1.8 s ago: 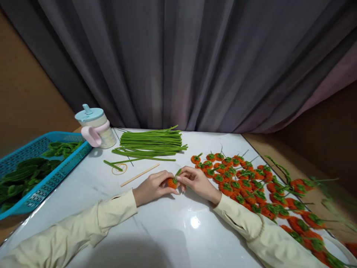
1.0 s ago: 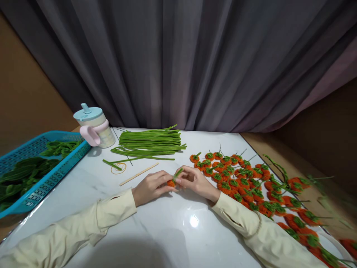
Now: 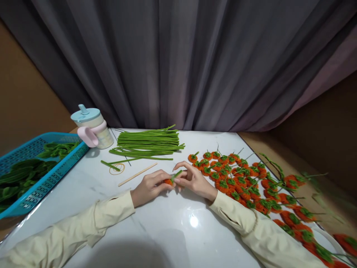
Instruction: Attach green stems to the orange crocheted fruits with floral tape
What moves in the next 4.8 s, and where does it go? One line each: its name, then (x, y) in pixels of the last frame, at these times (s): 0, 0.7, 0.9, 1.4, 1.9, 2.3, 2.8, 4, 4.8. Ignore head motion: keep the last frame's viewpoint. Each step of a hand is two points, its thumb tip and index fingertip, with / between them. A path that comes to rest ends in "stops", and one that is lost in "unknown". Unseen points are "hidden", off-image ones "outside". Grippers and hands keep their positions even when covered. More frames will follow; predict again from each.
left hand: (171, 186)/(173, 182) (173, 182)/(171, 180) (172, 182)/(172, 180) (172, 186)/(173, 180) (171, 188)/(172, 179) (172, 189)/(172, 182) (171, 178)/(169, 179) stops
right hand: (175, 179)/(175, 173) (174, 179)/(176, 179) (174, 179)/(175, 177) (174, 178)/(176, 176) (174, 179)/(175, 177) (173, 180)/(173, 177) (174, 182)/(175, 179) (174, 179)/(176, 178) (176, 185)/(174, 187)

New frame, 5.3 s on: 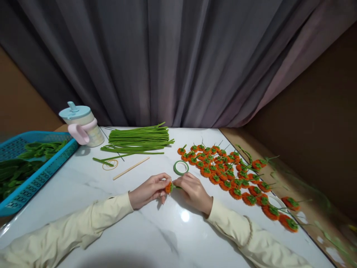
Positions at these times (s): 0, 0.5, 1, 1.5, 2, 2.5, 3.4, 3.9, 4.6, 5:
orange crocheted fruit with green stem: (169, 188) (168, 187) (167, 185) (167, 185) (172, 181) (170, 186) (167, 186) (170, 186) (167, 186) (165, 188)
left hand: (173, 180)/(170, 184) (173, 178)/(170, 184) (172, 176)/(167, 187) (175, 178)/(167, 189) (171, 183)/(175, 175) (171, 186)/(173, 188) (171, 179)/(169, 184) (172, 189)/(174, 187) (173, 181)/(170, 185) (171, 182)/(168, 187)
right hand: (180, 185)/(173, 186) (179, 189)/(169, 185) (178, 193)/(170, 191) (177, 194)/(172, 193) (175, 182)/(178, 186) (175, 187)/(177, 190) (174, 187)/(173, 189) (174, 186)/(177, 189) (173, 186)/(173, 191) (179, 190)/(171, 190)

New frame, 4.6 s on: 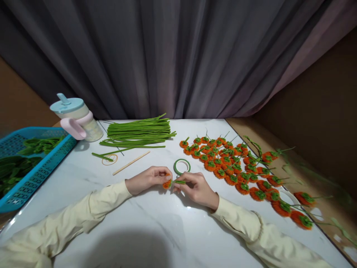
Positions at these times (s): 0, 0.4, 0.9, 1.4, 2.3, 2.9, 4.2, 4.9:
left hand: (174, 178)/(171, 182) (172, 178)/(169, 183) (173, 182)/(167, 188) (174, 177)/(168, 189) (168, 189)/(168, 191) (173, 189)/(170, 190) (170, 186)/(165, 195) (168, 182)/(168, 187)
right hand: (174, 183)/(174, 188) (180, 186)/(173, 187) (181, 191)/(173, 186) (181, 194)/(172, 188) (177, 188)/(171, 188) stops

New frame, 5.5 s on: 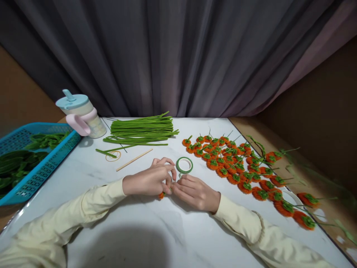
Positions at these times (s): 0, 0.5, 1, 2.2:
left hand: (168, 189)/(164, 195) (161, 180)/(167, 189) (167, 192)/(165, 193) (173, 190)/(169, 190)

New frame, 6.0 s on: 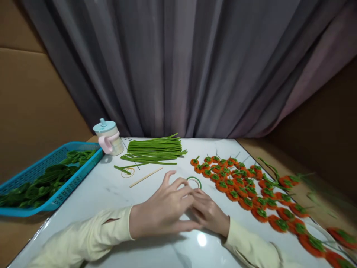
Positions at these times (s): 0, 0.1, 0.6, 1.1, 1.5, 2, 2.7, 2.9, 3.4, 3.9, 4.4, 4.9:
orange crocheted fruit with green stem: hidden hidden hidden (174, 211) hidden hidden hidden hidden hidden hidden hidden (176, 200)
left hand: (203, 225)/(193, 212) (192, 213)/(185, 203) (180, 195)/(180, 201) (183, 210)/(177, 211) (177, 197)/(179, 205) (180, 195)/(178, 204) (180, 195)/(179, 204) (179, 196)/(178, 203) (179, 196)/(179, 205) (179, 195)/(175, 203) (178, 190)/(186, 195) (185, 197)/(185, 188)
right hand: (189, 205)/(183, 207) (189, 203)/(183, 204) (189, 201)/(184, 200) (190, 208)/(182, 203) (192, 201)/(186, 200) (193, 200)/(187, 198) (193, 200)/(186, 198) (192, 200)/(186, 199) (193, 198)/(185, 196) (191, 202)/(184, 199) (192, 199)/(185, 197) (193, 200)/(185, 197)

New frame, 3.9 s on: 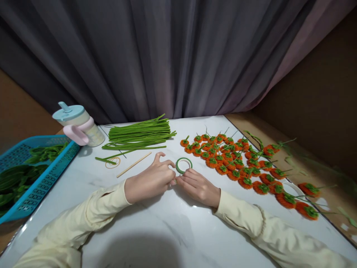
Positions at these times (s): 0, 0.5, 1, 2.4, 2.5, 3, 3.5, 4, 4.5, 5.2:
left hand: (168, 178)/(164, 187) (167, 174)/(175, 177) (175, 179)/(175, 171) (171, 180)/(169, 185) (173, 182)/(169, 184) (177, 178)/(171, 180) (179, 174)/(172, 180) (177, 173)/(173, 180) (176, 172)/(172, 180) (174, 172)/(172, 180)
right hand: (181, 184)/(174, 181) (182, 180)/(175, 180) (183, 181)/(175, 180) (177, 179)/(175, 182) (180, 180)/(176, 183) (183, 180)/(177, 179) (184, 175)/(179, 174) stops

